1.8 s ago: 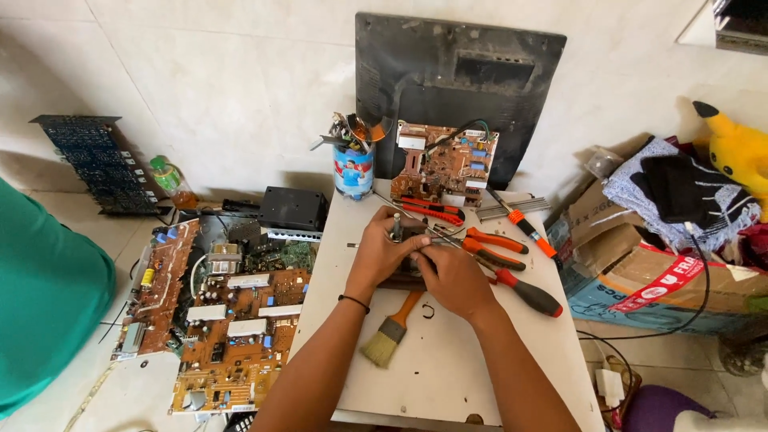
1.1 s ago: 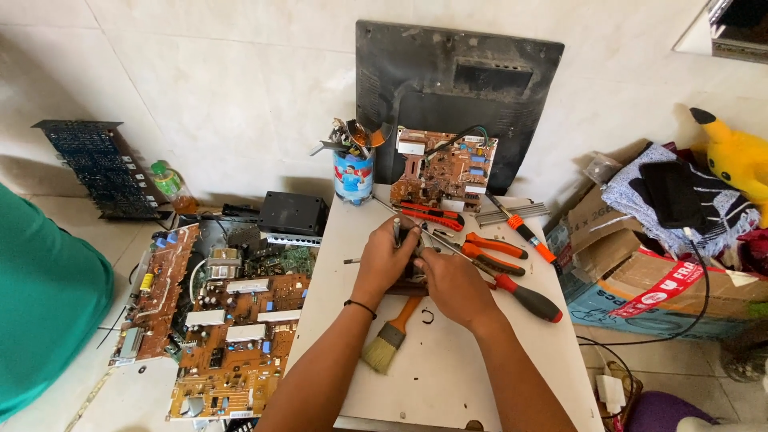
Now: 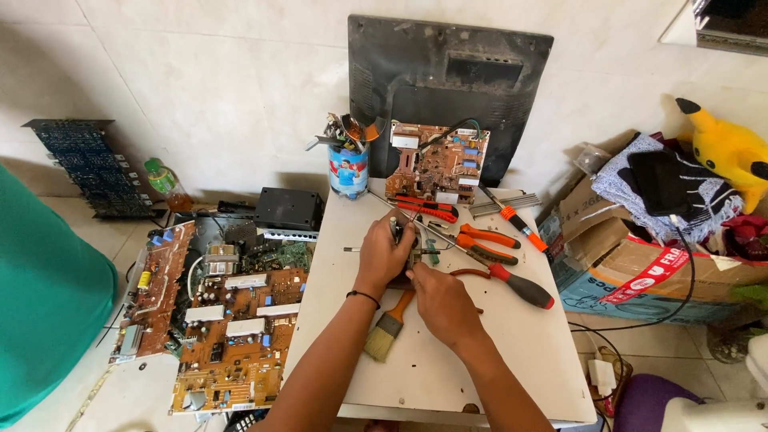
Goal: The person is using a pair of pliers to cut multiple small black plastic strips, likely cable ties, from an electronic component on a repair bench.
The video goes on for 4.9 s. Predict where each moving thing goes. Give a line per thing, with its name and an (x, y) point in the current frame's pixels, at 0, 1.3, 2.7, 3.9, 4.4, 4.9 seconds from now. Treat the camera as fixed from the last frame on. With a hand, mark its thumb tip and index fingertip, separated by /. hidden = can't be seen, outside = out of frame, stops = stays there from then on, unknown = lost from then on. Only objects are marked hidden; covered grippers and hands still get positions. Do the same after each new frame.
small red-handled cutting pliers: (456, 275) (456, 275) (457, 274) (442, 260) stops
left hand: (411, 226)/(408, 231) (402, 217)/(407, 244) (400, 260)/(408, 213) (414, 236)/(414, 238) stops
right hand: (412, 272)/(417, 288) (410, 272)/(415, 292) (455, 287)/(466, 273) (434, 264)/(442, 263) stops

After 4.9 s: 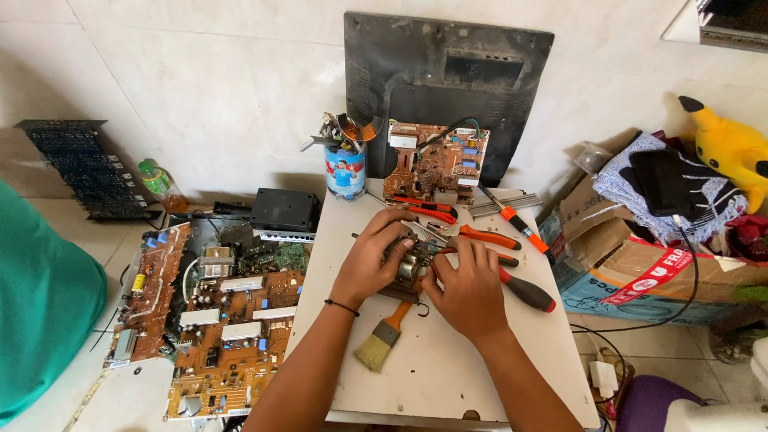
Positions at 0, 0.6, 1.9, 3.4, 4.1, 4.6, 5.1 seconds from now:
left hand: (412, 238)/(410, 241) (415, 240)/(411, 242) (410, 233)/(409, 239) (395, 226)/(399, 239) (413, 230)/(412, 237) (408, 231)/(410, 234) (414, 235)/(413, 239)
right hand: (433, 266)/(438, 268) (421, 262)/(440, 246) (419, 263)/(435, 253) (397, 270)/(416, 238) (414, 263)/(425, 240) (439, 256)/(434, 241) (433, 263)/(431, 245)

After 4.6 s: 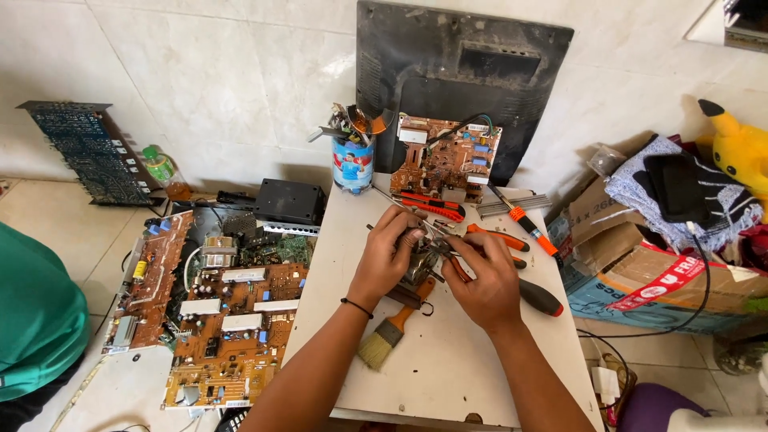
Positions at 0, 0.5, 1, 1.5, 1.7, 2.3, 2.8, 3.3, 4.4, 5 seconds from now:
small red-handled cutting pliers: (454, 260) (448, 262) (444, 262) (442, 261) (441, 261) (505, 245) (499, 263) (477, 250) (475, 252) (483, 251)
left hand: (420, 227)/(422, 231) (426, 231)/(424, 236) (429, 235)/(428, 238) (428, 233)/(427, 237) (428, 231)/(426, 236) (417, 219)/(417, 219) (446, 246)/(444, 231) (428, 246)/(427, 244) (422, 236)/(419, 235) (435, 251)/(435, 247)
right hand: (450, 254)/(446, 239) (443, 260)/(442, 242) (438, 262)/(440, 246) (437, 262)/(447, 255) (437, 261)/(448, 256) (479, 241)/(486, 240) (480, 249)/(476, 249) (468, 244)/(472, 237) (454, 252)/(451, 259) (461, 251)/(457, 244)

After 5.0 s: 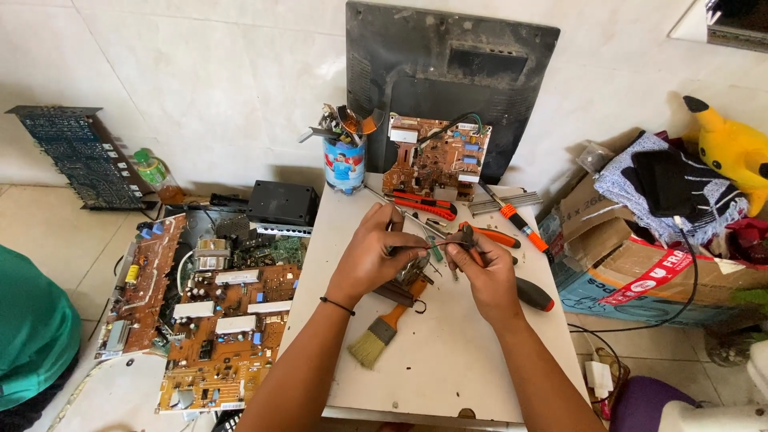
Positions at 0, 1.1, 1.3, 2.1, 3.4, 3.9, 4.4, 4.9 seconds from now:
small red-handled cutting pliers: (473, 248) (464, 253) (449, 262) (461, 251) (456, 256) (453, 253) (434, 238) (438, 239)
left hand: (425, 249)/(425, 245) (416, 238)/(416, 236) (409, 233)/(409, 232) (400, 250)/(405, 243) (418, 266)/(414, 254) (397, 247)/(406, 243) (402, 245)/(407, 241) (408, 250)/(412, 246)
right hand: (451, 249)/(447, 242) (433, 256)/(439, 237) (419, 268)/(427, 251) (444, 248)/(444, 243) (434, 258)/(435, 246) (432, 252)/(432, 247) (421, 240)/(421, 238) (424, 241)/(426, 251)

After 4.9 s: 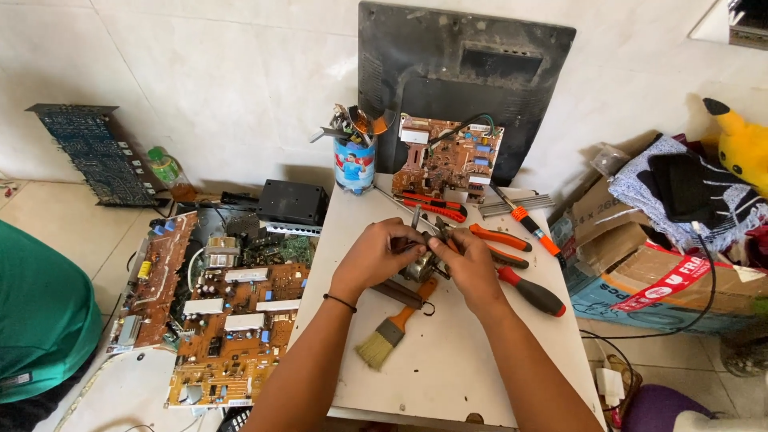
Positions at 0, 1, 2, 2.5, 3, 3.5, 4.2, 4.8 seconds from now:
small red-handled cutting pliers: (449, 241) (457, 258) stops
right hand: (435, 242)/(436, 252) (453, 264)/(453, 255) (447, 261)/(456, 262) (445, 261)/(461, 263) (447, 262)/(460, 264) (448, 262)/(461, 265) (450, 262)/(457, 257) (452, 258)/(457, 252)

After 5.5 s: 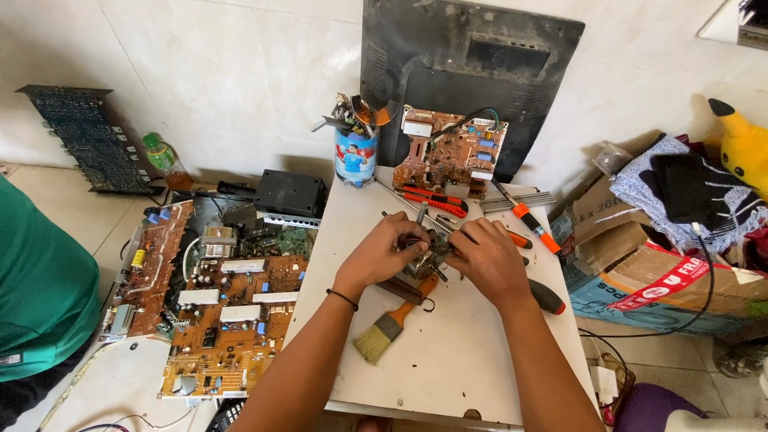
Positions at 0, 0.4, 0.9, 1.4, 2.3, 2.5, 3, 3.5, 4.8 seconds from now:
left hand: (425, 247)/(426, 243) (424, 247)/(424, 244) (426, 248)/(426, 244) (425, 248)/(425, 243) (421, 242)/(425, 234) (417, 232)/(417, 217) (423, 247)/(417, 227) (424, 238)/(425, 233) (435, 248)/(429, 236)
right hand: (449, 251)/(457, 248) (449, 250)/(461, 254) (450, 256)/(462, 255) (453, 257)/(460, 255) (451, 245)/(458, 239) (449, 245)/(455, 238) (432, 245)/(433, 235) (439, 236)/(443, 241) (435, 239)/(439, 239)

